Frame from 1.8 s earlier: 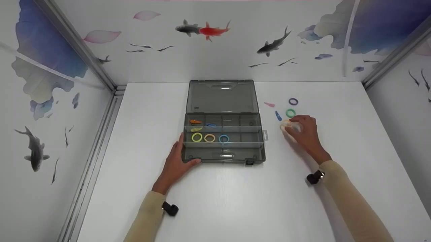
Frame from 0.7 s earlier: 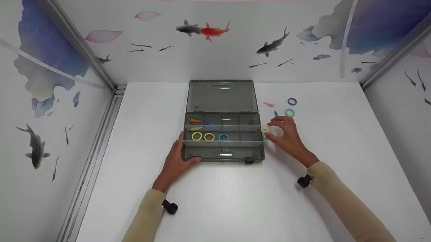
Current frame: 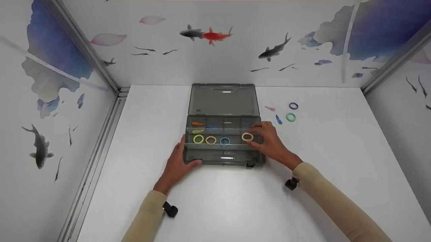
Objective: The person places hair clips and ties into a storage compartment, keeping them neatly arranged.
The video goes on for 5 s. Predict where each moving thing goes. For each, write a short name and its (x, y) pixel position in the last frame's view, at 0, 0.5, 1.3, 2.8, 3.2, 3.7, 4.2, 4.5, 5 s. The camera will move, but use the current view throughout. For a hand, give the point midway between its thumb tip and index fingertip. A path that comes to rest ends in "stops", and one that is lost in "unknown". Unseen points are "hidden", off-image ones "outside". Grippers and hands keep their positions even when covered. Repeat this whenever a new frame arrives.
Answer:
cream hair tie: (247, 136) (242, 136) (237, 135) (236, 140) stops
right hand: (250, 139) (244, 138) (240, 138) (253, 130) (268, 126) (281, 125) stops

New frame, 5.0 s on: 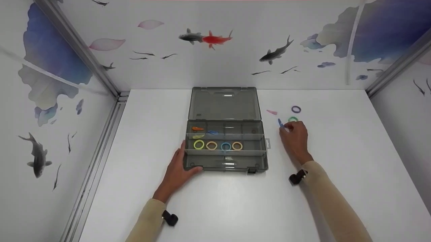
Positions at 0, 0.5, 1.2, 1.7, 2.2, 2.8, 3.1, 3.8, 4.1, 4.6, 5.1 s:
blue hair clip: (281, 124) (280, 124) (278, 124) (268, 126) (253, 129) (243, 128) (240, 127) (231, 126) (228, 126) (226, 126) (226, 131)
right hand: (285, 128) (285, 128) (284, 128) (274, 130) (260, 133) (250, 131) (246, 130) (238, 128) (234, 129) (233, 128) (231, 128)

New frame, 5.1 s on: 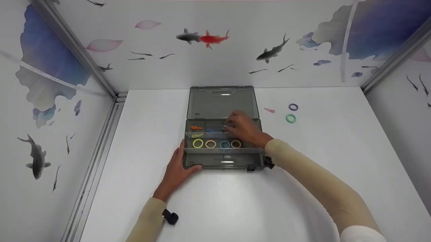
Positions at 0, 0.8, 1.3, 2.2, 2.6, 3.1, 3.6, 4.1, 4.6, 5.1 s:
green hair tie: (291, 118) (291, 118) (291, 118) (291, 118) (291, 118) (291, 118) (291, 119) (286, 123) (279, 127) (270, 131)
right hand: (229, 126) (254, 121) (268, 123) (293, 121) (294, 118) (294, 119) (293, 120) (288, 126) (282, 129) (273, 133)

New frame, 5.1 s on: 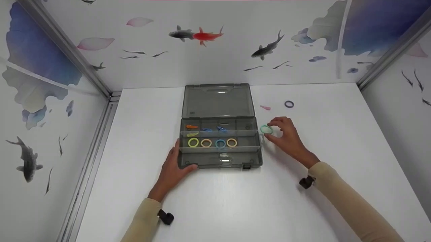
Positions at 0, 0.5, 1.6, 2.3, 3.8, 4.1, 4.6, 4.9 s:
green hair tie: (266, 129) (255, 135) (251, 136) (249, 142) stops
right hand: (268, 131) (257, 138) (254, 138) (254, 139) (276, 118) (274, 114) (273, 111) (272, 109)

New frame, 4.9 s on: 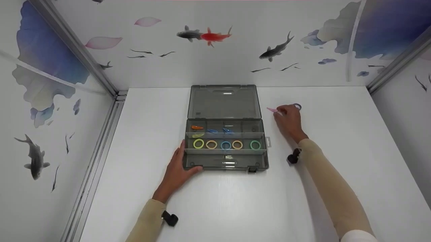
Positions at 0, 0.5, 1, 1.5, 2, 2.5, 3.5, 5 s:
pink hair clip: (273, 110) (272, 110) (273, 111) (271, 115) (267, 118) (260, 126) (257, 124) (252, 133)
right hand: (279, 112) (279, 112) (279, 113) (277, 117) (274, 120) (267, 127) (262, 126) (276, 123)

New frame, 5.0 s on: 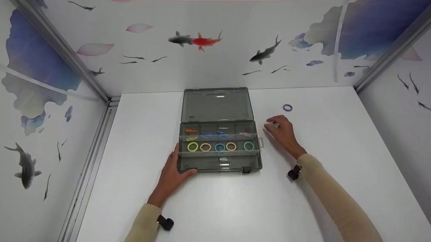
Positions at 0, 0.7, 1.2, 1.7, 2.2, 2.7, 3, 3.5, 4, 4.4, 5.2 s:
purple hair tie: (288, 108) (288, 108) (288, 108) (287, 107) (286, 108) (284, 112) (280, 115) (273, 123) (264, 128) (254, 138) (245, 140)
right hand: (268, 124) (288, 121) (292, 113) (290, 109) (289, 110) (287, 115) (283, 118) (277, 125) (267, 130) (256, 139) (248, 143)

